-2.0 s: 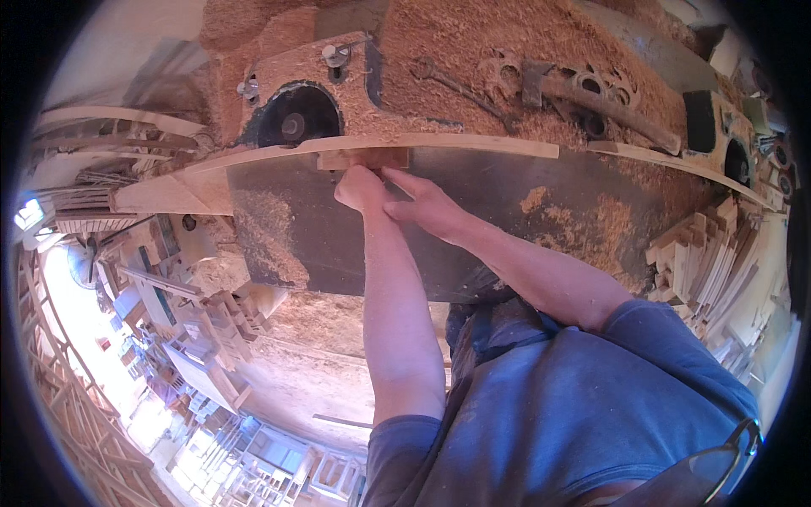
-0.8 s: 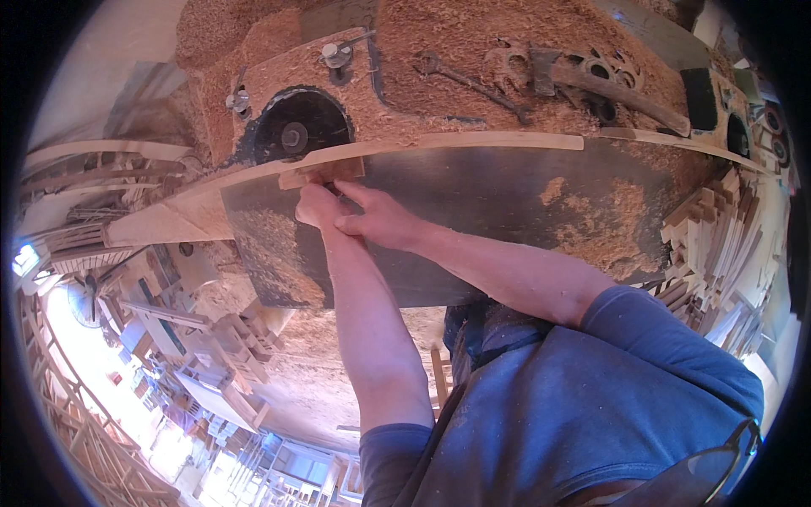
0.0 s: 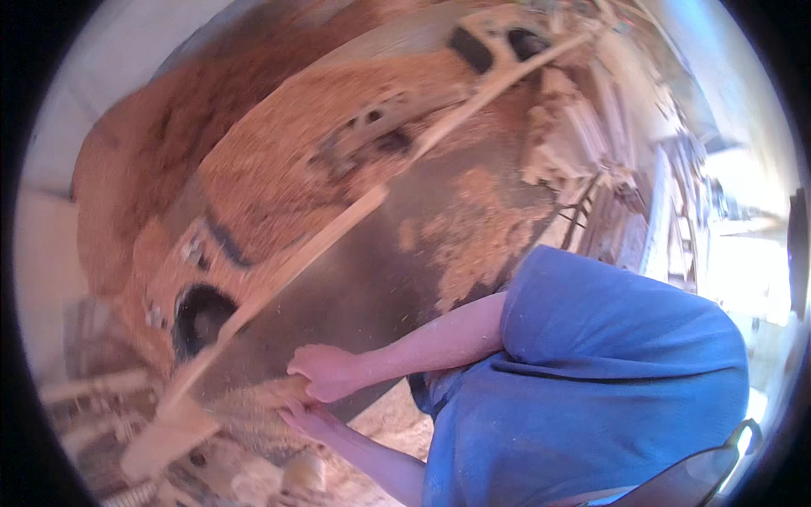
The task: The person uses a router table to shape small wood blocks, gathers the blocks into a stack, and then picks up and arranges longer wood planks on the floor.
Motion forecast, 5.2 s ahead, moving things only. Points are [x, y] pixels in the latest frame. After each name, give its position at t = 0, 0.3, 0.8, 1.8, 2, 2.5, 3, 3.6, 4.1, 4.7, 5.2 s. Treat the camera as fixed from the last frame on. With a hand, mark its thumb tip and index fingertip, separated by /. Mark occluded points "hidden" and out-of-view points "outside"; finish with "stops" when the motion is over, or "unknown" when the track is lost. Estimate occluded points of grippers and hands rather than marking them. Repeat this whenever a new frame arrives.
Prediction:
small wood block: [279, 392] [369, 312] [595, 116] hidden hidden hidden hidden hidden hidden hidden hidden
stack of small wood blocks: [565, 133] [565, 133] [565, 133] [573, 139] [566, 137] [557, 154] [542, 150] [533, 148] [568, 152] [621, 145] [633, 145]
left hand: [287, 399]/[278, 393] [394, 319]/[363, 304] [567, 166]/[532, 150] [584, 162]/[578, 166] [568, 149]/[556, 154] [562, 160]/[549, 159] unknown
right hand: [313, 395]/[290, 375] [401, 334]/[368, 290] [592, 140]/[602, 111] [580, 127]/[564, 101] [581, 121]/[555, 112] [574, 143]/[552, 128] [560, 143]/[543, 136] [547, 139]/[534, 137] [589, 144]/[572, 127] [642, 143]/[622, 119] [657, 143]/[634, 119]

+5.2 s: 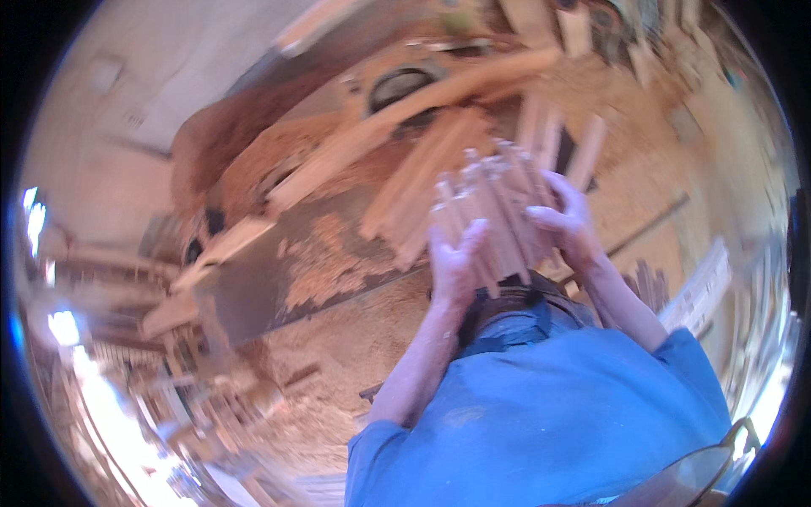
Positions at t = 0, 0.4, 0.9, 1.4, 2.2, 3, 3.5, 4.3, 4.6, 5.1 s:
stack of small wood blocks: [494, 215] [366, 262] [291, 360] [283, 405] [262, 447] [246, 464] [233, 455] [246, 480] [244, 481] [228, 472]
left hand: [475, 227]/[457, 212] [337, 290]/[326, 281] [282, 391]/[284, 383] [274, 427]/[276, 421] [256, 462]/[259, 456] [240, 473]/[243, 468] [225, 466]/[229, 463] [240, 491]/[244, 488] [239, 491]/[243, 488] [223, 480]/[227, 478]
right hand: [529, 216]/[525, 172] [348, 284]/[343, 242] [263, 381]/[259, 366] [256, 412]/[254, 403] [242, 452]/[245, 447] [232, 463]/[234, 458] [218, 456]/[220, 455] [234, 484]/[236, 482] [231, 484]/[234, 483] [216, 473]/[219, 472]

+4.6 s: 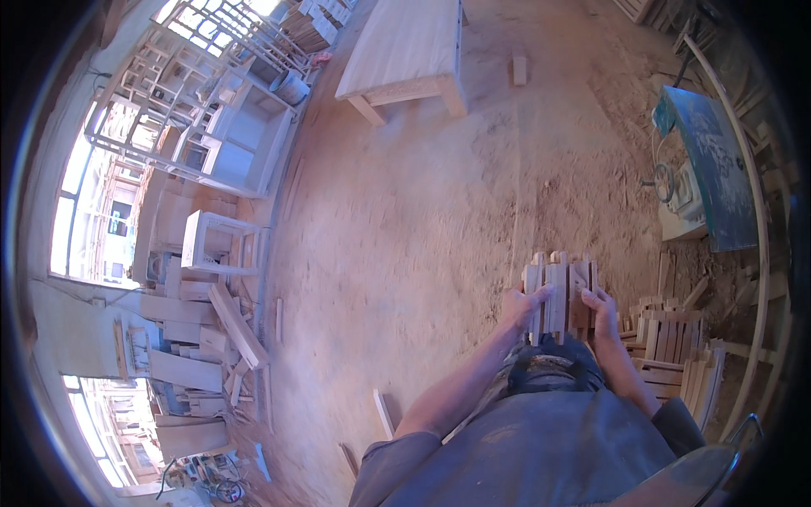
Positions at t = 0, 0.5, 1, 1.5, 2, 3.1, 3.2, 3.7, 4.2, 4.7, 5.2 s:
stack of small wood blocks: [560, 295] [585, 213] [654, 192] [704, 191] [706, 187] [718, 173] [718, 173] [718, 173] hidden hidden hidden
left hand: [549, 287]/[545, 284] [582, 194]/[574, 197] [661, 172]/[659, 176] [714, 164]/[710, 173] [716, 164]/[712, 173] [665, 26]/[688, 37] [665, 37]/[693, 50] [767, 238]/[778, 246] [615, 499]/[609, 474] outside outside
right hand: [586, 292]/[578, 285] [617, 200]/[607, 196] [686, 199]/[680, 195] [722, 191]/[720, 195] [721, 186]/[718, 198] [528, 225]/[528, 230] [524, 228]/[524, 238] [483, 214]/[477, 218] [475, 265]/[477, 263] [423, 364]/[419, 364] [417, 293]/[421, 287]

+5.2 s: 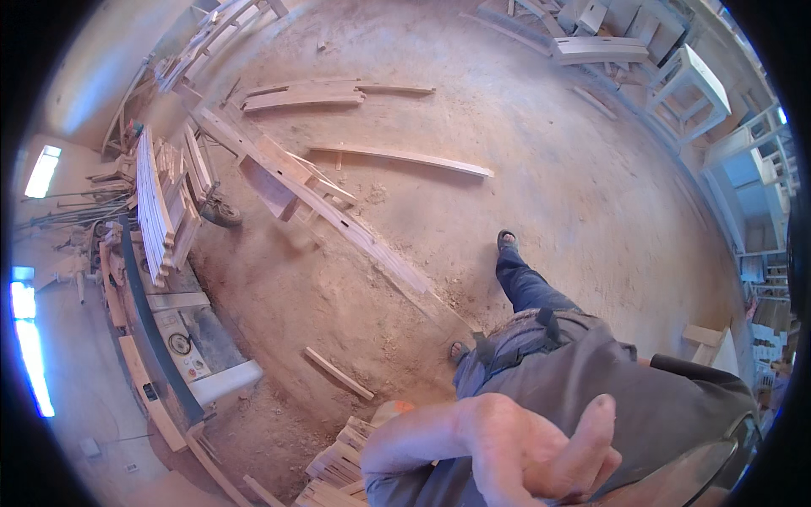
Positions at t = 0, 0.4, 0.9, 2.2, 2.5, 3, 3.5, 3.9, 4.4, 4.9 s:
long curved wood plank: [403, 157] [403, 157] [403, 157] [416, 136] [398, 107] [372, 88] [356, 62] [300, 48] [192, 131] [183, 147]
left hand: outside [596, 35]/outside [476, 117]/[476, 119] [484, 183]/[466, 184] [477, 179]/[462, 184] [412, 107]/[418, 108] [401, 74]/[407, 79] [352, 40]/[354, 46] [213, 105]/[213, 109] [207, 124]/[207, 129]
right hand: [592, 345]/[591, 347] [598, 187]/[597, 186] [557, 154]/[552, 152] [497, 164]/[496, 164] [480, 131]/[480, 128] [446, 88]/[447, 85] [436, 54]/[437, 52] [399, 40]/[395, 34] [244, 95]/[237, 91] [224, 120]/[217, 116]

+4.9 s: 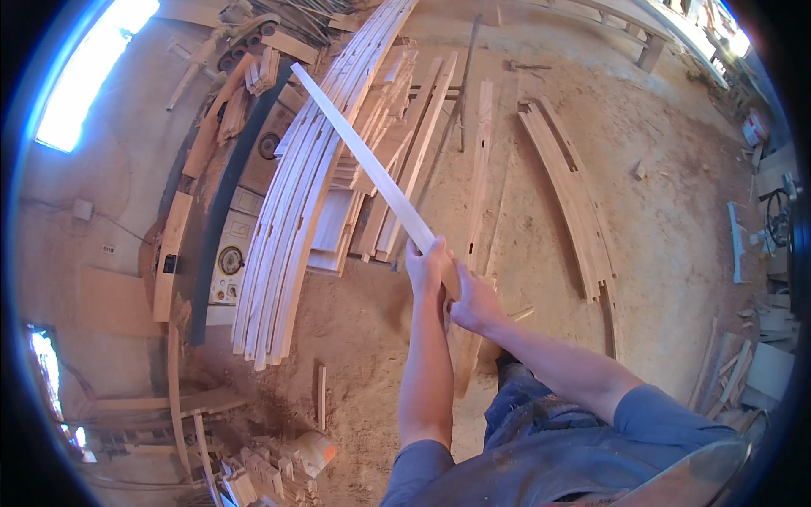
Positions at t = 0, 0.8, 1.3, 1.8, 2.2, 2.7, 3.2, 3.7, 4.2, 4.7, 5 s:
long curved wood plank: [383, 181] [486, 289] [431, 217] [359, 188] [352, 159] [352, 159] hidden hidden hidden hidden hidden
long curved wood plank with mortises: [594, 243] [594, 243] [594, 243] [594, 243] [594, 243] [594, 243] [594, 243] [584, 257] [587, 207] stops
long curved wood plank with mortises: [577, 157] [577, 157] [577, 157] [577, 157] [577, 157] [577, 157] [577, 157] [577, 157] [577, 157] [595, 199] [596, 205]
left hand: [438, 236]/[431, 235] [523, 319]/[520, 302] [453, 304]/[469, 293] [377, 281]/[383, 275] [395, 313]/[409, 300] [588, 373]/[574, 361] [597, 324]/[589, 318] [611, 304]/[610, 294] [615, 289]/[614, 278] [614, 280]/[616, 266] [614, 300]/[620, 292]
right hand: [455, 305]/[458, 260] [594, 432]/[607, 403] [502, 339]/[510, 305] [524, 349]/[523, 334] [614, 396]/[614, 389] [626, 403]/[625, 396] [616, 360]/[617, 354] [608, 342]/[616, 335] [609, 276]/[614, 269] [604, 254]/[609, 246] [616, 273]/[615, 269]

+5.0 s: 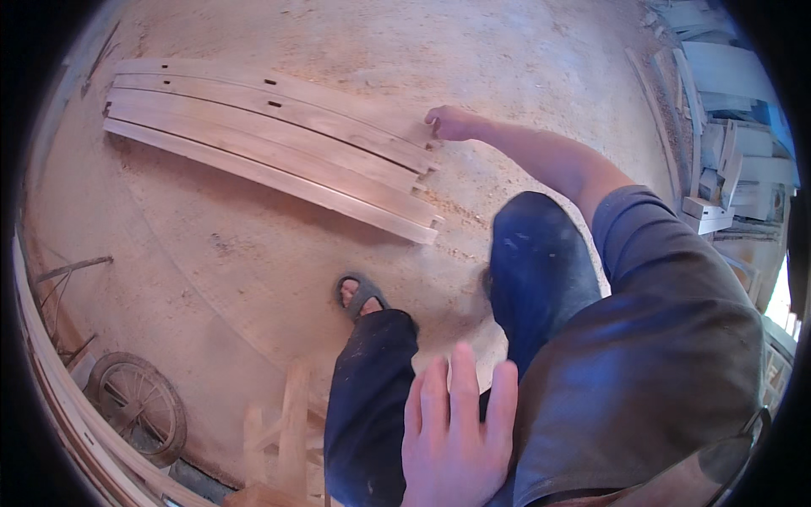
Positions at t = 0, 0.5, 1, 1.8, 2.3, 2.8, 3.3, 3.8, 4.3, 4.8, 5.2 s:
long curved wood plank with mortises: [279, 108] [279, 108] [279, 108] [279, 108] [279, 108] [279, 108] [279, 108] [288, 104] [268, 104] [262, 108] [262, 108]
long curved wood plank with mortises: [274, 84] [280, 82] [283, 85] [297, 93] [306, 88] [282, 83] [360, 60] [439, 85] stops
left hand: [491, 398]/[493, 361] [468, 411]/[476, 379] [484, 356]/[486, 321] [477, 381]/[476, 346] [495, 381]/[491, 354] [498, 381]/[510, 329] [478, 383]/[476, 343] [494, 376]/[496, 336] [501, 384]/[507, 337] [493, 389]/[497, 340] [503, 393]/[506, 342]
right hand: [436, 132]/[428, 124] [428, 155]/[426, 139] [443, 154]/[435, 141] [450, 158]/[444, 149] [444, 163]/[437, 140] [437, 164]/[431, 128] [530, 152]/[525, 120] [447, 194]/[444, 165] [431, 181]/[427, 170] [440, 229]/[443, 213] [426, 224]/[423, 214]

